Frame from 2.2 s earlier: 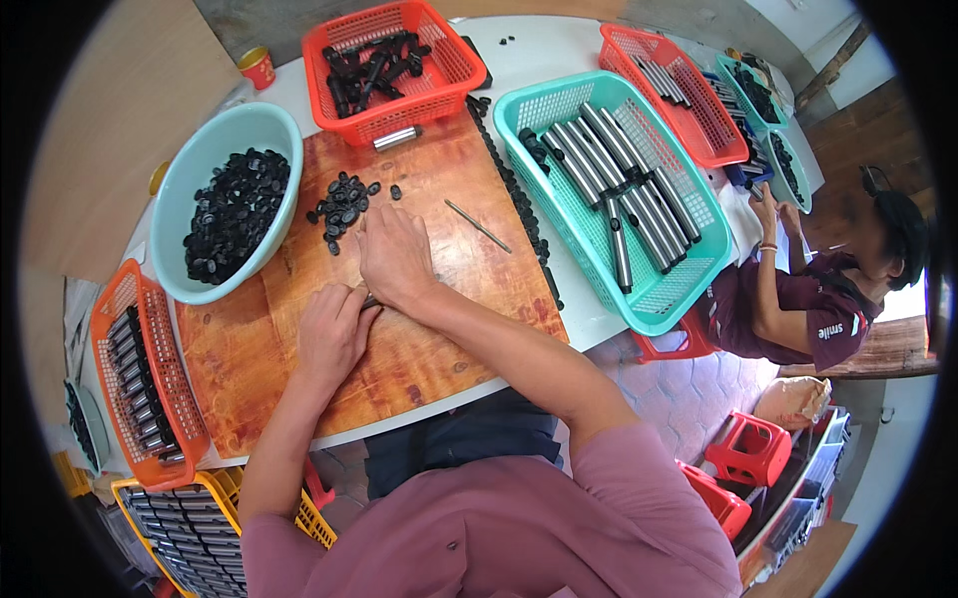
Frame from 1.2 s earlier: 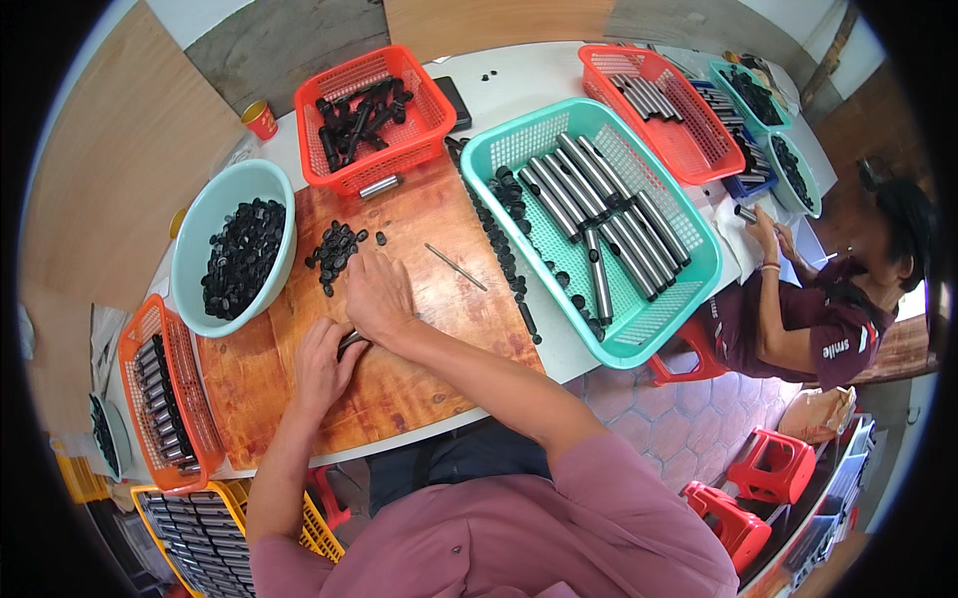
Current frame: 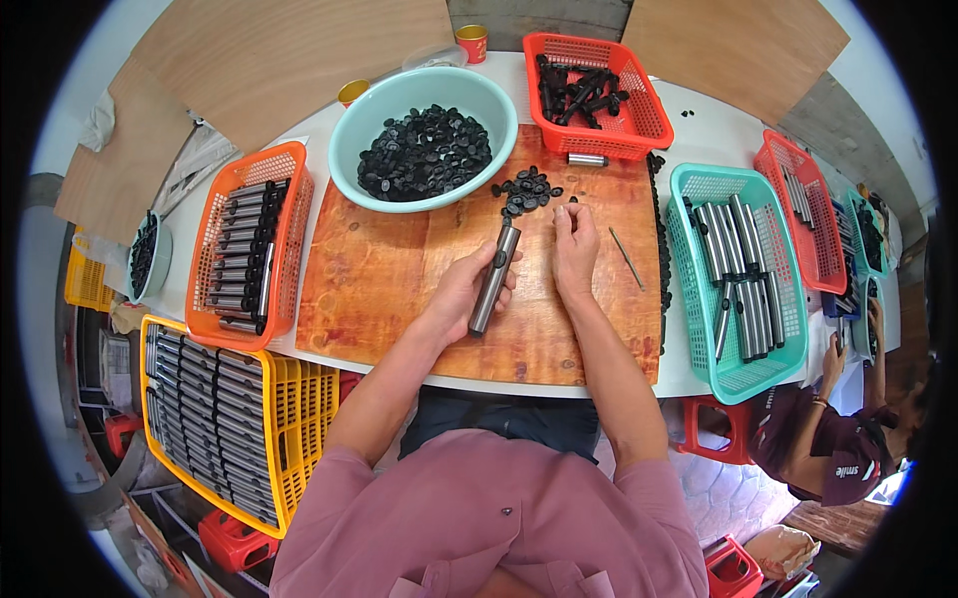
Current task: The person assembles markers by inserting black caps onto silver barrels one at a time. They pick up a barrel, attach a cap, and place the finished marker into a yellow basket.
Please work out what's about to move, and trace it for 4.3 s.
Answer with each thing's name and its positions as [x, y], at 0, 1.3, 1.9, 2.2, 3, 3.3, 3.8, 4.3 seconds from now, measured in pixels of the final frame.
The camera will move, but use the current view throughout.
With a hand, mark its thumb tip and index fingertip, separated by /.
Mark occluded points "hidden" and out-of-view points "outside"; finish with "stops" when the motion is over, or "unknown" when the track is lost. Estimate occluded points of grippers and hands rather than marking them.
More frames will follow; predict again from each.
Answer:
silver marker barrel: [494, 280] [510, 268] [511, 301] [510, 301] [511, 307] [508, 306] [513, 268] [521, 272]
left hand: [488, 244]/[517, 259] [520, 275]/[521, 253] [521, 269]/[537, 287] [521, 266]/[536, 283] [520, 271]/[539, 287] [519, 277]/[534, 289] [512, 284]/[511, 261] [516, 286]/[516, 263]
right hand: [560, 208]/[560, 215] [535, 242]/[535, 244] [533, 246]/[537, 252] [533, 250]/[537, 254] [533, 258]/[536, 257] [534, 258]/[537, 257] [541, 258]/[536, 246] [550, 275]/[543, 261]

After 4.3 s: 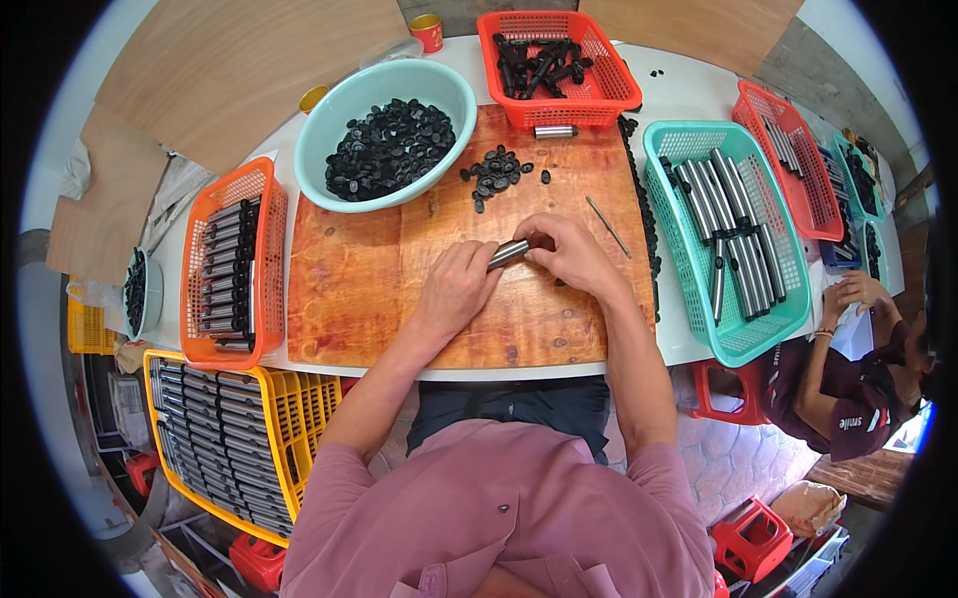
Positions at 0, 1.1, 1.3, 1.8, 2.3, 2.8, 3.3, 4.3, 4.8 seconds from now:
silver marker barrel: [501, 256] [517, 263] [509, 259] [488, 250] [200, 314] [238, 337] stops
left hand: [498, 271]/[494, 247] [518, 278]/[505, 262] [518, 282]/[507, 266] [503, 261]/[485, 225] [190, 301]/[162, 299] [215, 327]/[204, 323] [204, 340]/[196, 328] [204, 335]/[185, 332] [241, 345]/[215, 337]
right hand: [532, 255]/[523, 241] [515, 199]/[527, 199] [520, 200]/[531, 201] [547, 171]/[543, 194] [530, 181]/[534, 203] [521, 184]/[527, 206] stops

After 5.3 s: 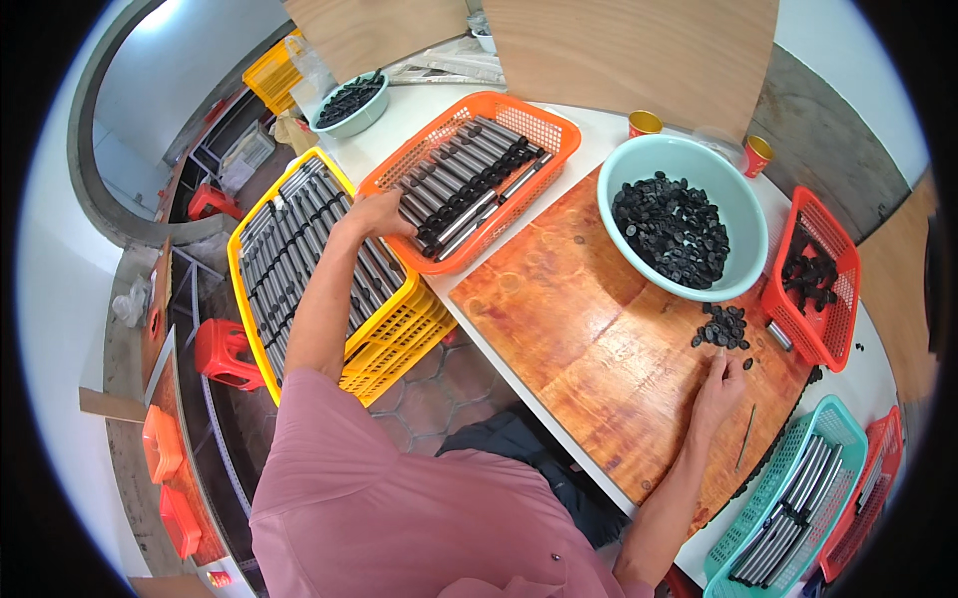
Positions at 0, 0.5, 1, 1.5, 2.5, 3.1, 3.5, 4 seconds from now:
left hand: [411, 232]/[397, 202] [500, 263]/[502, 241] [668, 429]/[659, 404] [606, 312]/[611, 309] [612, 323]/[618, 317] stops
right hand: [722, 350]/[712, 365] [752, 400]/[730, 405] [667, 404]/[634, 363] unknown

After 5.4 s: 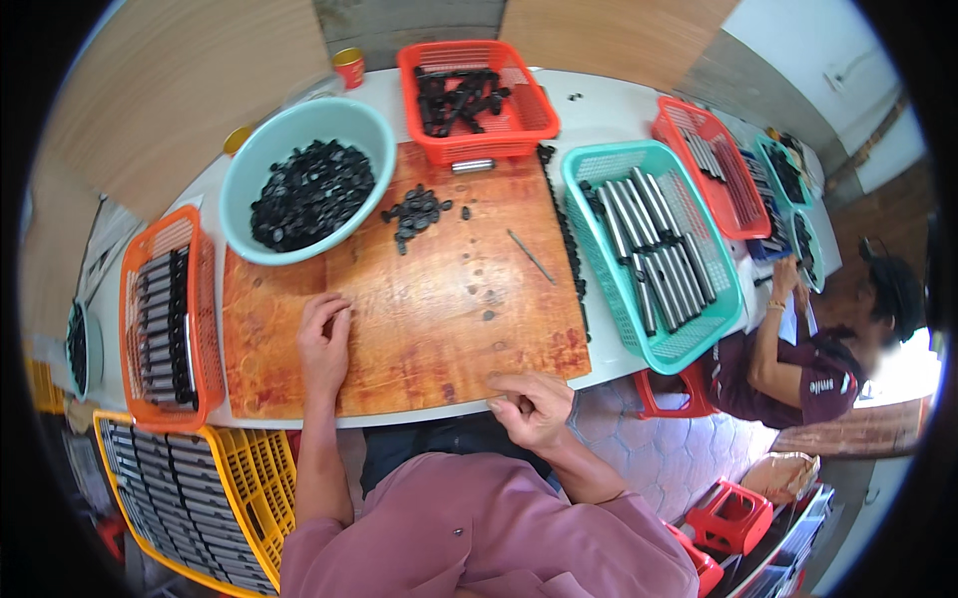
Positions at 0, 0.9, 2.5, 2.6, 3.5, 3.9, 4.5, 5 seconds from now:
silver marker barrel: hidden [647, 258] [429, 320] [427, 320] [415, 319] [417, 318] [421, 324] [423, 328]
small black oval cap: hidden hidden hidden hidden [444, 242] [450, 257] [451, 258] [426, 307]
left hand: [344, 312]/[345, 305] [341, 310]/[343, 306] [422, 312]/[430, 292] [420, 312]/[429, 293] [409, 307]/[423, 295] [414, 313]/[420, 286] [421, 333]/[427, 292] [420, 317]/[435, 294]
right hand: [488, 398]/[496, 385] [643, 231]/[646, 222] [437, 338]/[434, 334] [435, 337]/[434, 334] [447, 249]/[445, 235] [456, 263]/[461, 247] [455, 264]/[459, 249] [439, 315]/[435, 295]

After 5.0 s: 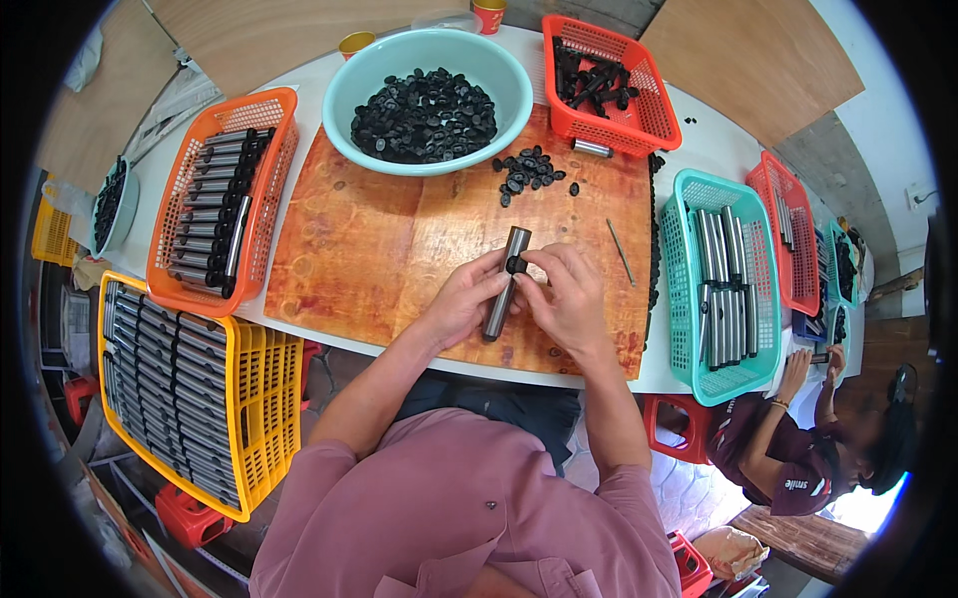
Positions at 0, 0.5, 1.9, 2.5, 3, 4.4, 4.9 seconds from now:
silver marker barrel: [504, 284] [508, 282] [511, 275] [518, 261] [522, 262] [519, 251] [489, 262]
left hand: [505, 272]/[522, 256] [503, 267]/[519, 251] [511, 288]/[508, 263] [507, 271]/[505, 255] [513, 277]/[514, 257] [516, 262]/[513, 240] [488, 267]/[500, 266]
right hand: [527, 277]/[532, 256] [522, 277]/[526, 260] [545, 264]/[539, 248] [545, 269]/[543, 247] [541, 227]/[544, 224] [562, 197]/[553, 207] [560, 201]/[548, 217]

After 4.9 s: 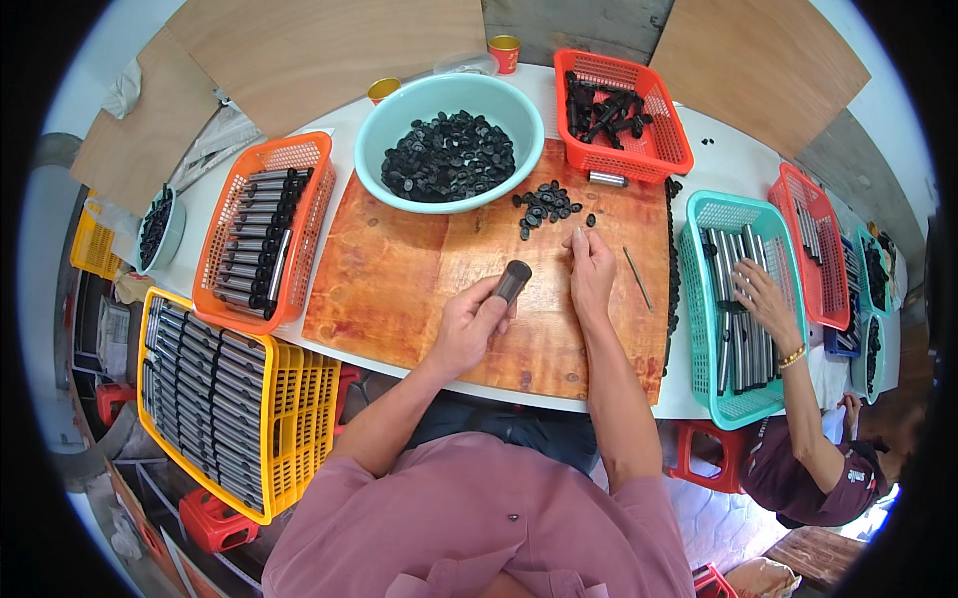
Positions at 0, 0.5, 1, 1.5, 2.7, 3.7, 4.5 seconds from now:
silver marker barrel: [506, 290] [506, 300] [506, 286] [358, 275] [244, 312] [245, 311] hidden
left hand: [503, 294]/[518, 294] [504, 314]/[513, 288] [506, 297]/[512, 265] [344, 258]/[318, 218] [227, 307]/[220, 300] [228, 304]/[221, 300] [270, 315]/[249, 310]
right hand: [578, 231]/[568, 248] [577, 231]/[567, 249] [577, 232]/[568, 249] [572, 241]/[573, 261] [563, 246]/[568, 260] stops

